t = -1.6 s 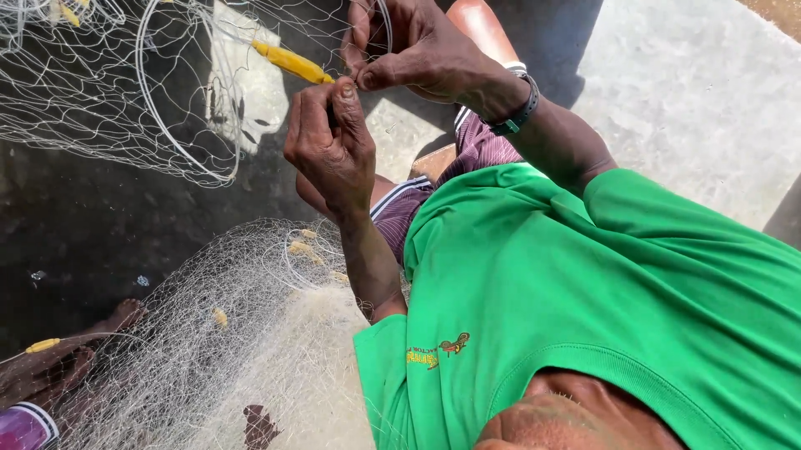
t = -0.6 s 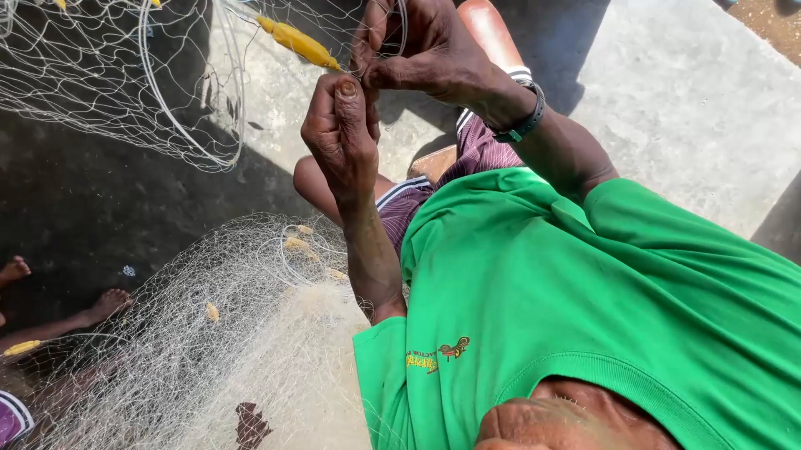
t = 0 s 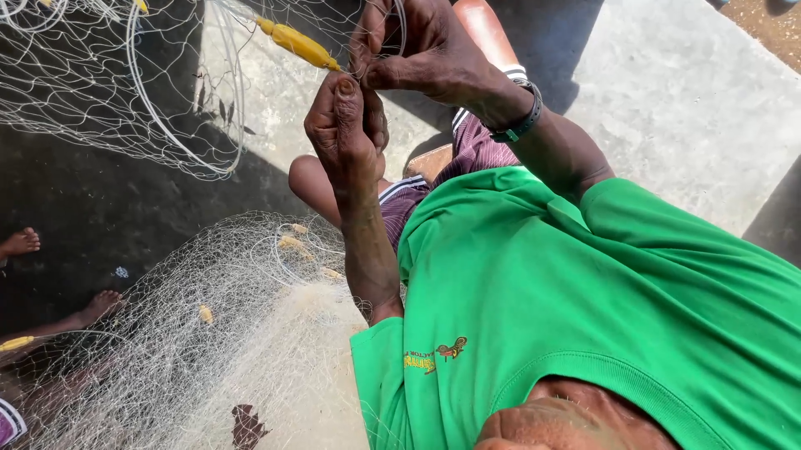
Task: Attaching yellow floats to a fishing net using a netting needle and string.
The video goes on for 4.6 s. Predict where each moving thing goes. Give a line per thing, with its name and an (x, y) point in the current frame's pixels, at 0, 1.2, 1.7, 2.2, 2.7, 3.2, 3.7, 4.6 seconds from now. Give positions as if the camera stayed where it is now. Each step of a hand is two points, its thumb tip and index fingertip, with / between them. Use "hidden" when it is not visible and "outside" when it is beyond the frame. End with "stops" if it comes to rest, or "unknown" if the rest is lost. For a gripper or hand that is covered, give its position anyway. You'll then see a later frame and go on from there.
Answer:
yellow float: (299, 44) (289, 48) (302, 53) (308, 52) (310, 72) (307, 69) stops
white fishing net with cord: (150, 75) (147, 69) (149, 75) (152, 81) (160, 86) (154, 89) (150, 96) (155, 106)
small flat metal blade: hidden (325, 125) (326, 118) (338, 108) (352, 98) (353, 96) hidden hidden
left hand: (348, 86)/(366, 110) (348, 89)/(322, 58) (346, 89)/(339, 82) (350, 92)/(344, 83) (353, 114)/(359, 110) (356, 101)/(355, 92) (340, 107)/(357, 111) (344, 104)/(366, 134)
right hand: (366, 79)/(375, 54) (372, 58)/(380, 46) (367, 87)/(381, 53) (362, 81)/(385, 53) (377, 78)/(398, 46) (368, 88)/(384, 56) (363, 97)/(378, 63) (366, 95)/(383, 71)

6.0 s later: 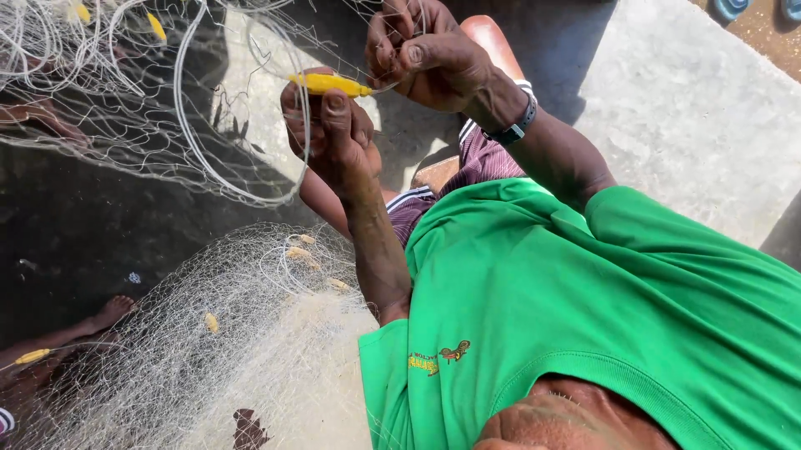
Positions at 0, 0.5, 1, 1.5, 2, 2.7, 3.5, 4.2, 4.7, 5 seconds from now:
yellow float: (330, 85) (340, 95) (350, 72) (350, 81) (356, 92) (364, 108) (366, 86) (369, 59) (369, 60) (363, 62)
white fishing net with cord: (156, 90) (149, 124) (152, 106) (153, 99) (160, 103) (161, 104) (139, 104) (100, 101) (73, 90) (53, 41)
small flat metal blade: hidden hidden (317, 115) (332, 97) (345, 81) (354, 101) (314, 137) (280, 168) (291, 160) hidden
left hand: (335, 97)/(325, 81) (357, 99)/(339, 94) (334, 113)/(325, 113) (345, 86)/(334, 101) (334, 84)/(332, 104) (342, 101)/(338, 132) (324, 114)/(254, 99) (259, 141)/(273, 139) (270, 134)/(282, 133) (328, 172)/(331, 144)
right hand: (403, 63)/(407, 48) (359, 75)/(335, 63) (368, 47)/(362, 24) (357, 70)/(357, 42) (369, 86)/(342, 42) (360, 97)/(346, 64) (367, 63)/(354, 42) (371, 24)/(366, 20) (364, 33)/(360, 32) (358, 52)/(356, 47)

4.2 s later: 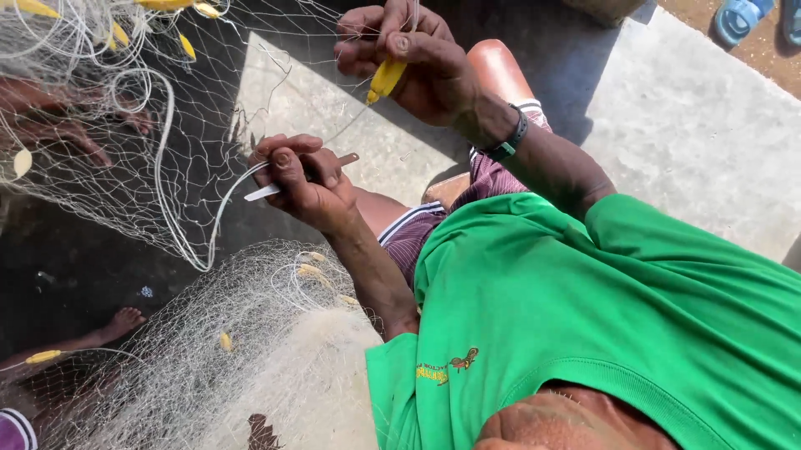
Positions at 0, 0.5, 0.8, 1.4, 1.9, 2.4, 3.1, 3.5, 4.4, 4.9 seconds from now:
yellow float: (387, 77) (387, 78) (381, 80) (397, 99) (376, 91) (413, 77) (385, 78) (380, 85) stops
white fishing net with cord: (144, 112) (122, 102) (111, 59) (125, 73) (105, 78) (112, 61) (132, 53) (125, 64) (130, 75) (137, 77)
small flat metal blade: (300, 177) (311, 171) hidden hidden hidden hidden hidden (339, 107) hidden hidden
left hand: (282, 152)/(295, 151) (293, 146)/(303, 146) (346, 182)/(347, 157) (336, 119)/(328, 112) (327, 139)/(326, 132) (337, 126)/(340, 125) (339, 168)/(318, 144) (332, 122)/(337, 110) (338, 114)/(359, 129) (344, 116)/(360, 150)
right hand: (389, 46)/(385, 43) (384, 54)/(380, 53) (377, 71)/(375, 66) (348, 113)/(362, 122) (345, 124)/(319, 59) (371, 102)/(360, 96) (384, 106)/(379, 108) (383, 110)/(374, 118) (374, 116)/(368, 122) (363, 111)/(354, 110)

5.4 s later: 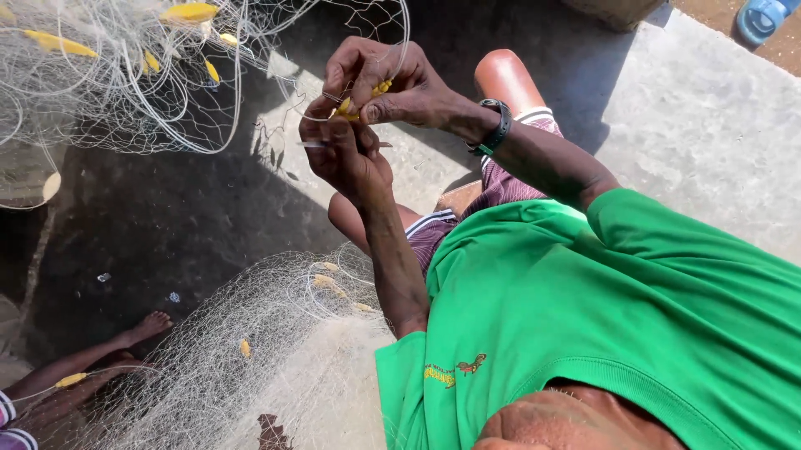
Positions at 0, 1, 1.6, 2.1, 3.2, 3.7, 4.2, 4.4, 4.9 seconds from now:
yellow float: (360, 100) (321, 164) (313, 172) (314, 160) (300, 53) (309, 70) (306, 79) (305, 89) (316, 113)
white fishing net with cord: (131, 72) (132, 114) (146, 117) (150, 91) (154, 60) (159, 71) (157, 86) (156, 94) (115, 89)
small flat metal blade: (340, 145) (305, 202) (299, 203) (292, 194) hidden hidden hidden hidden hidden
left hand: (335, 126)/(333, 104) (299, 184)/(299, 179) (287, 185)/(290, 181) (292, 172)/(293, 166) (355, 69)/(347, 86) (343, 85)/(356, 102) (348, 95)/(352, 117) (358, 103)/(354, 134) (348, 90)/(314, 76)
right hand: (365, 113)/(351, 110) (380, 8)/(364, 13) (385, 25)/(385, 48) (399, 28)/(399, 30) (408, 53)/(408, 46) (401, 56)/(398, 59) (379, 101)/(377, 70) (381, 92)/(375, 57) (387, 92)/(369, 58)

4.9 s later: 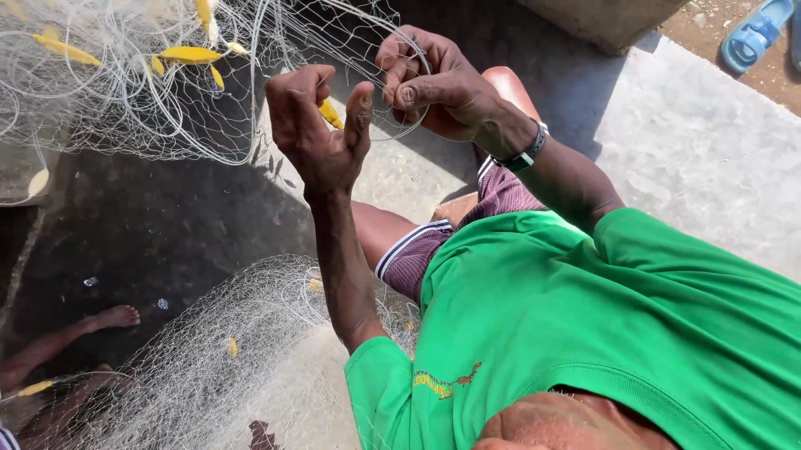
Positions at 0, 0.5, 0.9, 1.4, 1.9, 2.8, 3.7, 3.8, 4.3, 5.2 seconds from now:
yellow float: (329, 112) hidden hidden hidden hidden (343, 115) (358, 142) (364, 146) (338, 165) (349, 158)
white fishing net with cord: (138, 81) (142, 79) (147, 87) (148, 94) (147, 97) (108, 84) (93, 153) (90, 159) (85, 194) (88, 163)
small flat metal blade: hidden hidden (332, 89) (332, 94) (331, 96) (292, 86) (321, 194) (325, 193) (293, 224) (314, 202)
left hand: (363, 90)/(329, 77) (331, 89)/(341, 89) (322, 96)/(341, 104) (318, 100)/(339, 114) (319, 101)/(337, 119) (297, 90)/(295, 25) (305, 186)/(302, 179) (313, 186)/(303, 164) (318, 191)/(326, 200) (318, 176)/(320, 177)
right hand: (399, 95)/(383, 62) (396, 103)/(383, 73) (389, 110)/(378, 83) (387, 118)/(377, 90) (386, 118)/(376, 93) (433, 66)/(416, 44) outside/(398, 3) outside/(376, 12) (332, 80)/(266, 164) (308, 13)/(251, 35)

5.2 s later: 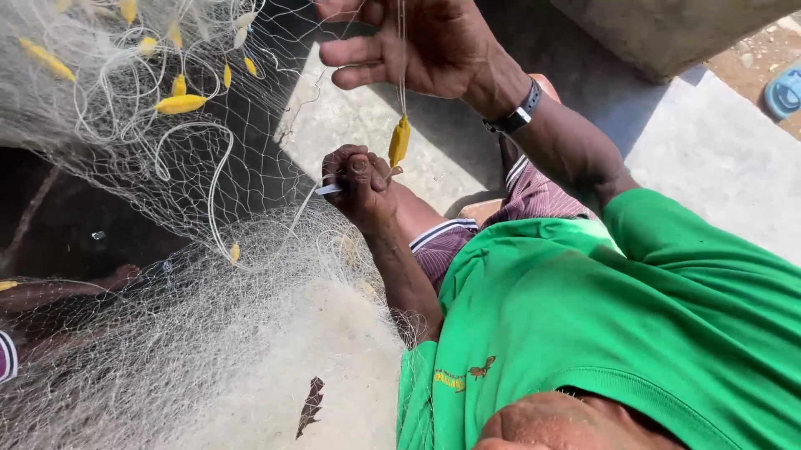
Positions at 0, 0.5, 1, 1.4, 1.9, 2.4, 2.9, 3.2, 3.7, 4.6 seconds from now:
yellow float: (399, 141) (417, 140) (432, 130) (429, 129) (425, 128) (425, 121) (426, 121) (408, 128) (425, 99) (436, 57)
white fishing net with cord: (150, 106) (173, 92) (182, 80) (193, 60) (194, 48) (177, 50) (183, 55) (181, 65) (189, 43) (231, 3)
small flat metal blade: (353, 181) (359, 178) (372, 171) (372, 161) (363, 150) (370, 149) (371, 150) (357, 150) (369, 155) (490, 209)
left hand: (362, 156)/(362, 157) (370, 151)/(369, 147) (386, 144)/(385, 138) (375, 132)/(376, 132) (366, 123)/(367, 139) (369, 127)/(369, 142) (370, 126)/(371, 140) (346, 127)/(353, 149) (359, 136)/(351, 108) (491, 210)/(492, 202)
right hand: outside/(331, 2) (397, 38)/(369, 18) (414, 6)/(378, 0) (422, 1)/(413, 13) (432, 4)/(428, 6) (439, 7)/outside (418, 46)/(437, 11) (435, 64)/(455, 29) (444, 25)/(456, 4) outside

